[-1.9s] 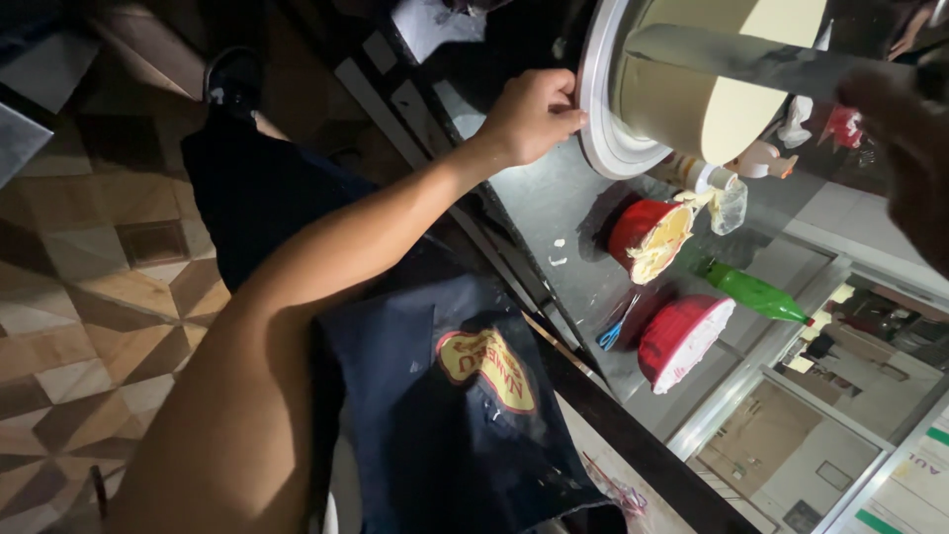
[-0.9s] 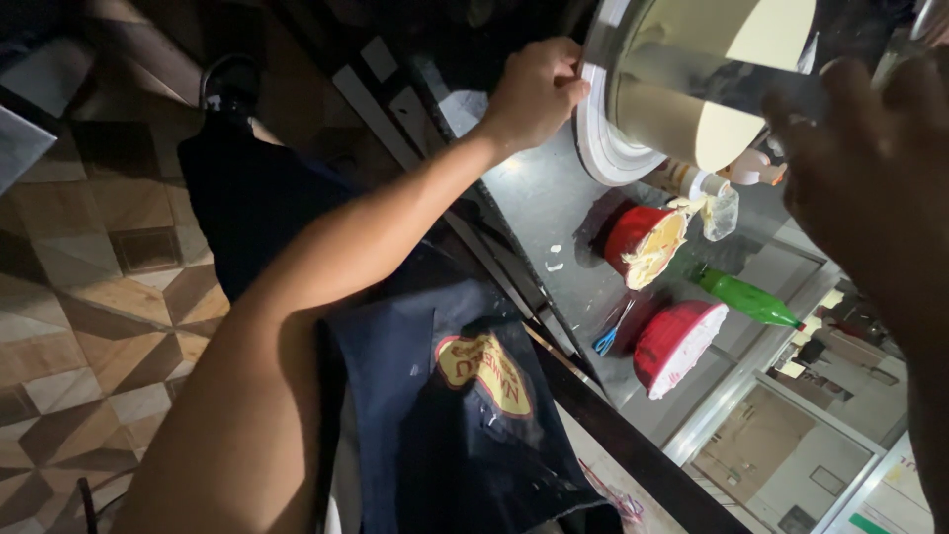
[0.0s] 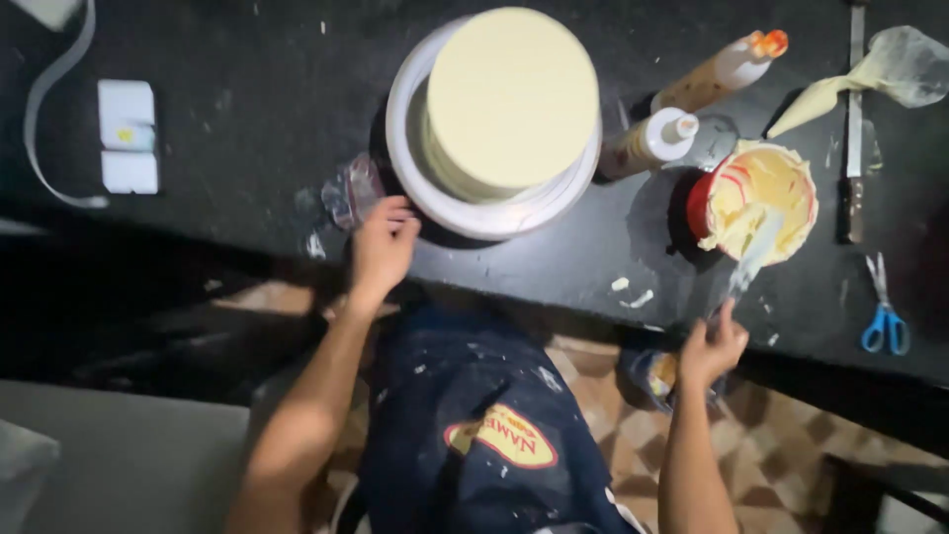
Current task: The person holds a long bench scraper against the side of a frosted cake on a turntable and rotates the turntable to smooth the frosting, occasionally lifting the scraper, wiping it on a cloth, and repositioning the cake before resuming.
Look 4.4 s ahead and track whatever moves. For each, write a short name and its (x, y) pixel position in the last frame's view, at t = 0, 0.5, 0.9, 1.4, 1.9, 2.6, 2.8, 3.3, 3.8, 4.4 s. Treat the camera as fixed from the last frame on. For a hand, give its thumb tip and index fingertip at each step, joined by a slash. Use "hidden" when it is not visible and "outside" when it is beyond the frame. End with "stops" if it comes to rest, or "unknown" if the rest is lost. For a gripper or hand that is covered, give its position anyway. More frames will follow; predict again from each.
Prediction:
long metal icing spatula with black handle: (746, 270) (576, 333) (265, 212) (542, 266) (670, 207) (568, 179) (571, 161) (564, 146) (557, 147) (554, 150)
round pale yellow frosted cake: (510, 104) (510, 104) (510, 104) (510, 104) (470, 66) (490, 66) stops
round silver cake turntable: (494, 136) (494, 136) (494, 136) (494, 136) (460, 102) (478, 103) stops
crumpled dark wiping cloth: (350, 193) (308, 197) (278, 201) (341, 109) (341, 109) (341, 109) hidden hidden hidden hidden
left hand: (418, 221)/(410, 202) (311, 211)/(300, 201) (278, 223)/(256, 196) (374, 53)/(380, 62) (431, 213)/(442, 233) (502, 213)/(455, 228) (538, 165)/(499, 201) (549, 131)/(520, 183) (536, 135)/(510, 185) (541, 136)/(513, 189)
right hand: (699, 326)/(727, 304) (593, 364)/(603, 329) (308, 257)/(309, 209) (550, 308)/(528, 291) (646, 239)/(629, 218) (592, 187)/(541, 173) (594, 165)/(536, 156) (584, 151)/(532, 143) (579, 150)/(528, 139) (573, 156)/(524, 144)

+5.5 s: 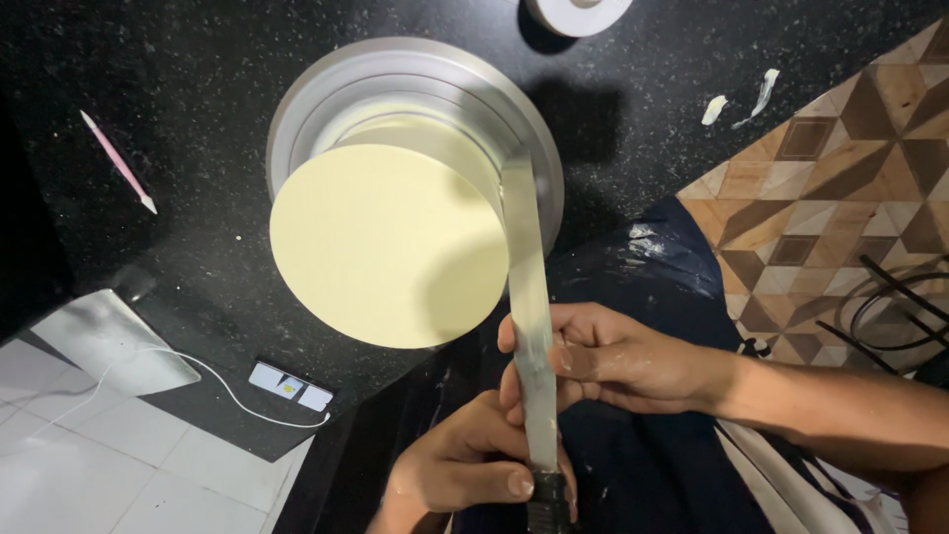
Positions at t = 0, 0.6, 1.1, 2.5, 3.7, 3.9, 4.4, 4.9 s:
long metal icing spatula with black handle: (534, 350) (534, 350) (534, 354) (532, 365) (531, 375) (532, 376) (529, 379) (531, 384)
left hand: (523, 486)/(563, 499) (523, 486)/(561, 497) (522, 489)/(563, 498) (522, 495)/(562, 505) (523, 501)/(564, 510) stops
right hand: (555, 345)/(505, 346) (555, 347)/(506, 352) (557, 350)/(506, 355) (554, 361)/(507, 366) (549, 363)/(510, 373) (548, 364)/(509, 374) (545, 367)/(507, 378) (545, 372)/(507, 382)

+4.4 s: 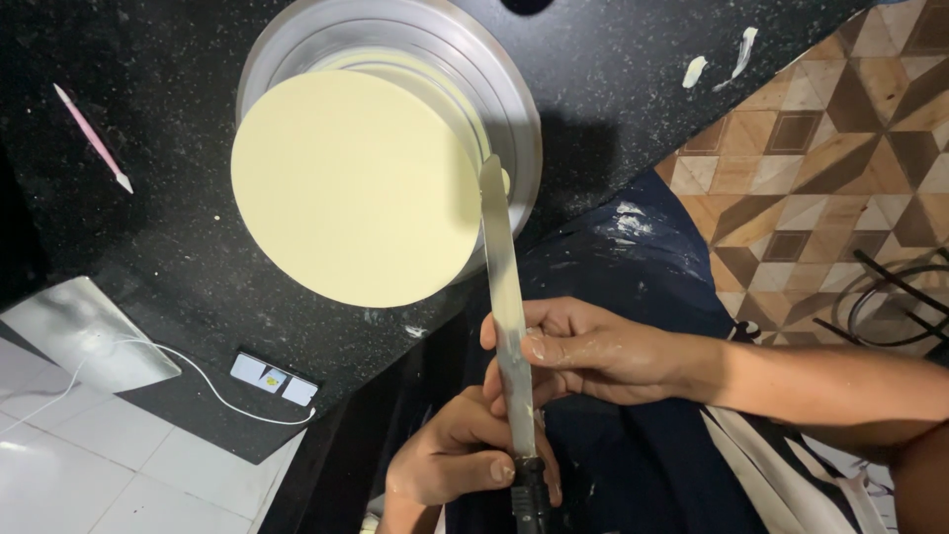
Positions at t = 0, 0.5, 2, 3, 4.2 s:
long metal icing spatula with black handle: (512, 344) (513, 350) (704, 118) (608, 190) outside
round pale yellow frosted cake: (357, 185) (357, 185) (349, 60) (385, 59) outside
round silver cake turntable: (389, 135) (389, 135) (364, 86) (398, 75) outside
left hand: (504, 467)/(548, 481) (506, 471)/(548, 482) (373, 205)/(370, 176) (534, 235)/(533, 216) (365, 172)/(324, 154)
right hand: (527, 330)/(490, 347) (527, 335)/(490, 350) (717, 146)/(731, 79) (625, 217)/(612, 154) (837, 46)/outside

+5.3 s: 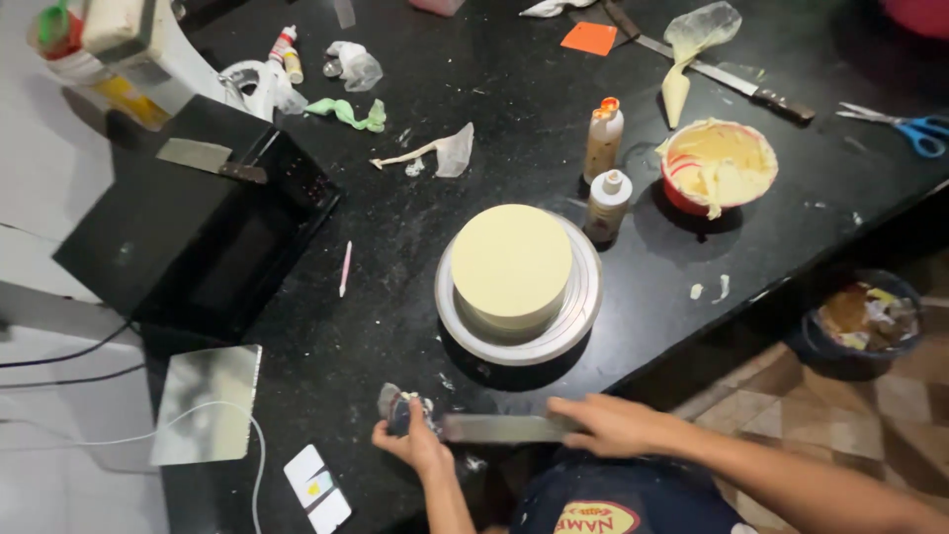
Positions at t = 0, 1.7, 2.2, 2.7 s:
long metal icing spatula with black handle: (526, 429) outside outside (785, 471)
crumpled dark wiping cloth: (405, 411) (702, 416) (783, 502) outside
left hand: (413, 397)/(389, 410) (670, 425)/(636, 397) (751, 523)/(712, 494) outside
right hand: (569, 443)/(551, 414) outside outside (822, 509)/(794, 486)

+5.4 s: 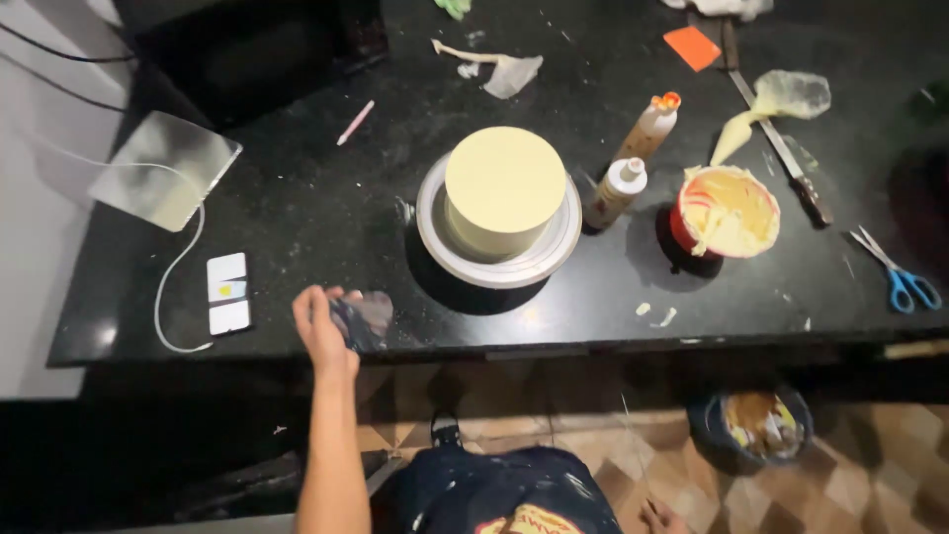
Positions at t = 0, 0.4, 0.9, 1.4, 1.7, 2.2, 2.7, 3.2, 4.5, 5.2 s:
long metal icing spatula with black handle: hidden (631, 466) (839, 420) (885, 396) (915, 323) (798, 379) (849, 348) (685, 323) (618, 273) (613, 281)
round pale yellow frosted cake: (504, 190) (504, 190) (504, 190) (504, 190) (504, 190) (547, 277) (515, 251) stops
round silver cake turntable: (498, 217) (498, 217) (498, 217) (498, 217) (498, 217) (556, 288) (522, 267) (503, 277) stops
crumpled dark wiping cloth: (362, 319) (385, 274) (427, 290) (543, 329) (543, 329) (543, 329) (543, 329) (543, 329) hidden hidden
left hand: (316, 298)/(318, 296) (399, 302)/(380, 281) (424, 324)/(419, 300) (514, 387)/(503, 350) (473, 373)/(449, 343) (432, 345)/(437, 337) (436, 238)/(447, 241) (596, 411)/(592, 440) (618, 278)/(616, 308) (600, 291)/(602, 323)
right hand: (640, 495)/(641, 493) (627, 503)/(626, 512) (778, 424)/(749, 421) (811, 412)/(779, 419) (862, 333)/(869, 320) (821, 408)/(774, 393) (839, 381)/(813, 355) (716, 316)/(680, 300) (638, 271)/(589, 280) (637, 271)/(590, 278)

